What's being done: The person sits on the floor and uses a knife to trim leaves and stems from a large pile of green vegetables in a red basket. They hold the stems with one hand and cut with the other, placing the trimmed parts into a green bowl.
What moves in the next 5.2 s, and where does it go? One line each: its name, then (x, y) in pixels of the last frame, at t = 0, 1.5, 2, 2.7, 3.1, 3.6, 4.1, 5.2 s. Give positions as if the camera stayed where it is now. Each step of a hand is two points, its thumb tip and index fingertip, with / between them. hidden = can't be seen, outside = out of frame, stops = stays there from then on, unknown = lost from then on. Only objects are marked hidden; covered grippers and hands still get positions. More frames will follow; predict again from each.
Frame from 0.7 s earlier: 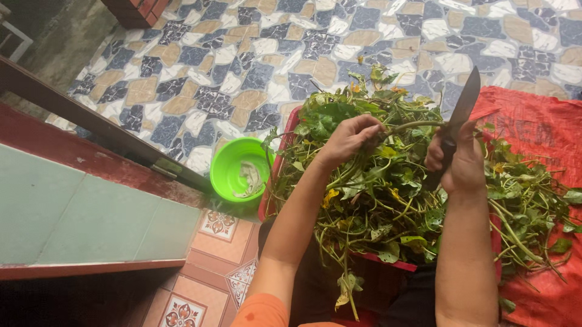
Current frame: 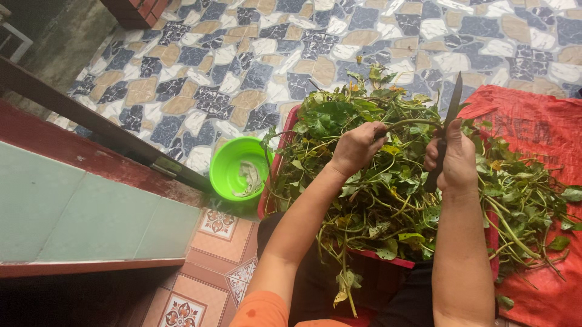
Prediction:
black-handled knife: (446, 132) (381, 173) (377, 171) (337, 260) stops
grey-white cloth: (249, 178) (249, 178) (249, 178) (249, 178) (237, 221) (243, 192) (311, 199) (382, 182)
green vine stem: (412, 121) (363, 175) hidden hidden hidden hidden hidden hidden
left hand: (385, 138)/(384, 128) (353, 173)/(349, 166) (356, 180)/(355, 165) (269, 205)/(261, 205) (261, 230)/(248, 212) (244, 196)/(254, 187) (352, 172)/(348, 150) (368, 185)/(376, 166)
right hand: (462, 122)/(437, 135) (379, 163)/(387, 148) (389, 165)/(405, 149) (327, 212)/(328, 199) (348, 236)/(349, 221) (317, 217)/(315, 201) (332, 183)/(330, 158) (381, 151)/(375, 140)

